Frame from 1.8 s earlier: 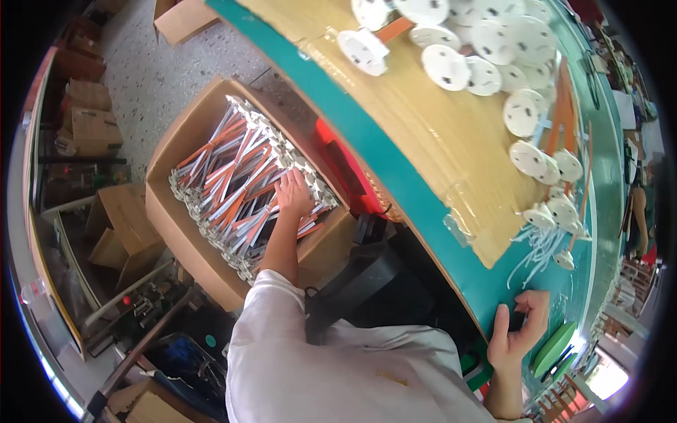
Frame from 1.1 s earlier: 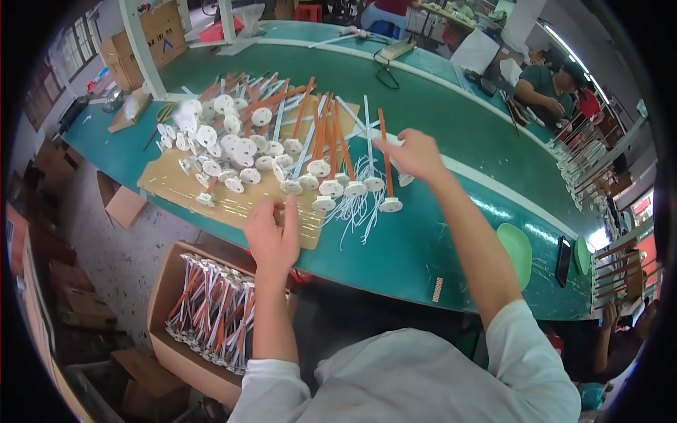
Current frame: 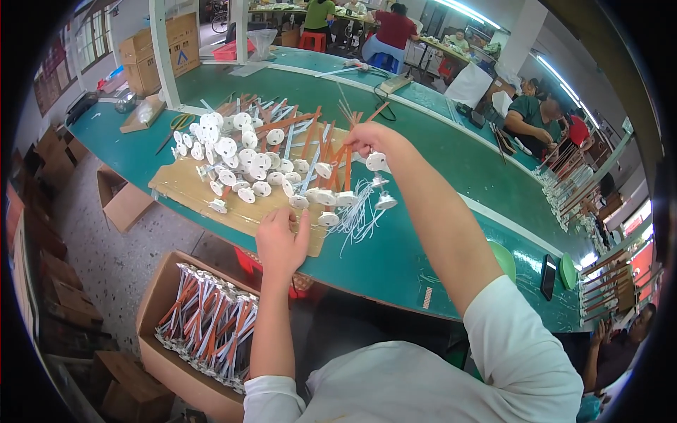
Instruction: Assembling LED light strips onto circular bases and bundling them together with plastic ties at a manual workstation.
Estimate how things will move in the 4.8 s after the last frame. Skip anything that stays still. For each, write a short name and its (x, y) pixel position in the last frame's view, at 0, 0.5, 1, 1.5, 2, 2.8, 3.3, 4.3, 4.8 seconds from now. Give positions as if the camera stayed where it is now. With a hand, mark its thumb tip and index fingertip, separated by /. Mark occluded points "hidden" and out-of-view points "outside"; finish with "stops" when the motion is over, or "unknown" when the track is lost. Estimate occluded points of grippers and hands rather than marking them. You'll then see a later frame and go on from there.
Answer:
bundle of LED strips with round white bases: (362, 148) (442, 131) (472, 140) (467, 144) (341, 155) (382, 151) (423, 144) (463, 174) (480, 199)
left hand: (304, 214)/(292, 224) (297, 210)/(287, 220) (292, 209)/(285, 220) (298, 206)/(289, 216) (303, 209)/(293, 220) (313, 204)/(299, 198) (362, 208)/(360, 199) (495, 145)/(483, 141) (522, 150)/(513, 141)
right hand: (344, 144)/(350, 140) (441, 104)/(445, 109) (479, 120)/(479, 125) (463, 124)/(460, 123) (323, 171)/(331, 155) (371, 131)/(371, 133) (400, 143)/(409, 150) (525, 148)/(543, 122) (490, 138)/(482, 120)

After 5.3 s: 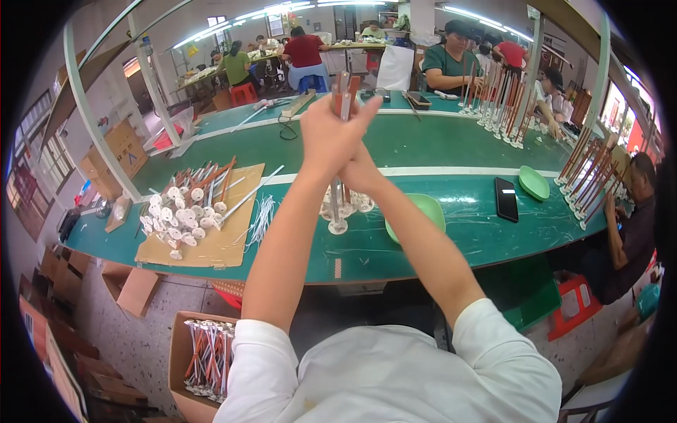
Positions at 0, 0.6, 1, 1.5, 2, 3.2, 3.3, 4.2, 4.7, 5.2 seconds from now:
bundle of LED strips with round white bases: (343, 148) (324, 175) (310, 187) (247, 216) (231, 244) (231, 250) (232, 250) (314, 234) (317, 248) (381, 250)
white plastic twist tie: hidden hidden hidden hidden hidden (282, 200) (281, 184) (290, 264) (349, 263) (396, 260)
left hand: (370, 97)/(353, 108) (334, 189)/(332, 175) (308, 183)/(325, 194) (250, 218)/(270, 226) (228, 252)/(243, 249) (231, 257)/(243, 249) (235, 260)/(247, 244) (323, 260)/(317, 232) (329, 269)/(328, 248) (375, 252)/(392, 259)
right hand: (319, 154)/(318, 140) (308, 167)/(312, 168) (286, 171)/(297, 179) (244, 207)/(240, 207) (294, 199)/(292, 199) (289, 192)/(286, 193) (288, 183)/(283, 181) (340, 268)/(312, 259) (344, 288)/(333, 273) (402, 266)/(424, 251)

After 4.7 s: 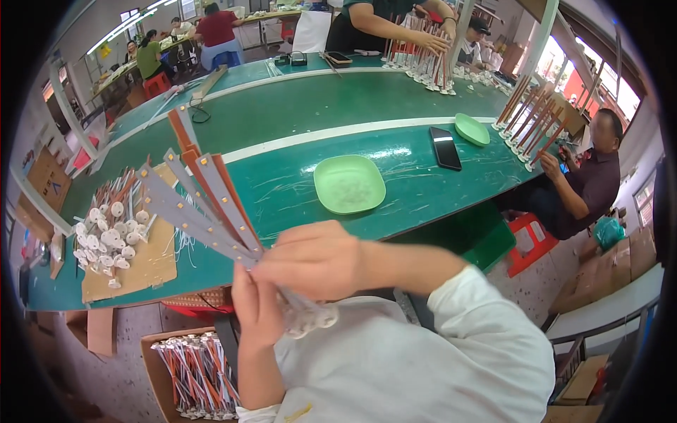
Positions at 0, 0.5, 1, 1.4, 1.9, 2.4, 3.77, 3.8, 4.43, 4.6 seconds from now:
bundle of LED strips with round white bases: (243, 249) (319, 231) (326, 236) (338, 248) (334, 250) (330, 252) (249, 283) (217, 290) (222, 393) (240, 380)
white plastic twist tie: (284, 258) (338, 240) (338, 267) (349, 269) (345, 272) (341, 266) (266, 272) (239, 281) hidden hidden
left hand: (264, 268)/(257, 242) (312, 236)/(333, 239) (321, 245)/(338, 252) (337, 263)/(343, 266) (328, 261)/(338, 262) (328, 259)/(339, 262) (274, 279)/(275, 262) (249, 286)/(253, 272) (208, 402)/(215, 400) (228, 387)/(236, 386)
right hand: (286, 289)/(267, 277) (347, 245)/(369, 222) (349, 264)/(350, 258) (354, 262)/(346, 268) (345, 272)/(346, 262) (343, 270)/(343, 266) (299, 234)/(298, 237) (284, 226)/(282, 234) (195, 258)/(192, 253) (201, 258)/(197, 251)

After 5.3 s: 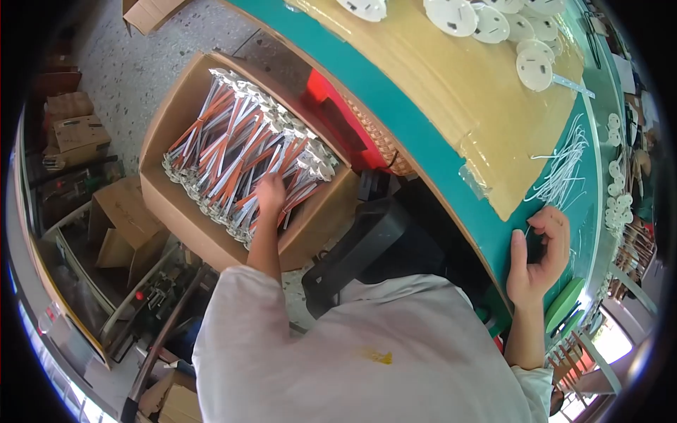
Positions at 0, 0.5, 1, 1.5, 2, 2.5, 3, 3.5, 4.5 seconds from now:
bundle of LED strips with round white bases: (284, 188) (285, 201) (286, 207) (301, 190) (301, 190) (301, 190) hidden hidden hidden
left hand: (279, 174)/(279, 180) (309, 174)/(307, 164) (322, 181)/(309, 165) (276, 164)/(262, 148) (295, 164)/(284, 148) (295, 160)/(286, 145) (319, 170)/(303, 136) (476, 86)/(453, 85) (464, 76)/(436, 79)
right hand: (521, 234)/(534, 222) (524, 232)/(535, 217) (517, 233)/(532, 221) (519, 233)/(533, 219) (520, 236)/(535, 220) (512, 231)/(528, 218) (504, 231)/(525, 220) unknown

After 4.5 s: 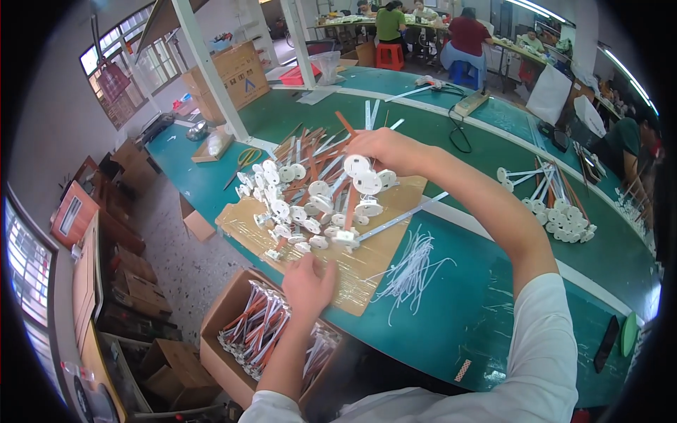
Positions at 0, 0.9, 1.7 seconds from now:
bundle of LED strips with round white bases: (360, 164) (528, 253) (545, 288)
left hand: (331, 263)/(318, 271) (446, 306)/(411, 238) (509, 317)/(485, 253)
right hand: (368, 173)/(359, 166) (517, 230)/(517, 216) (509, 292)/(521, 283)

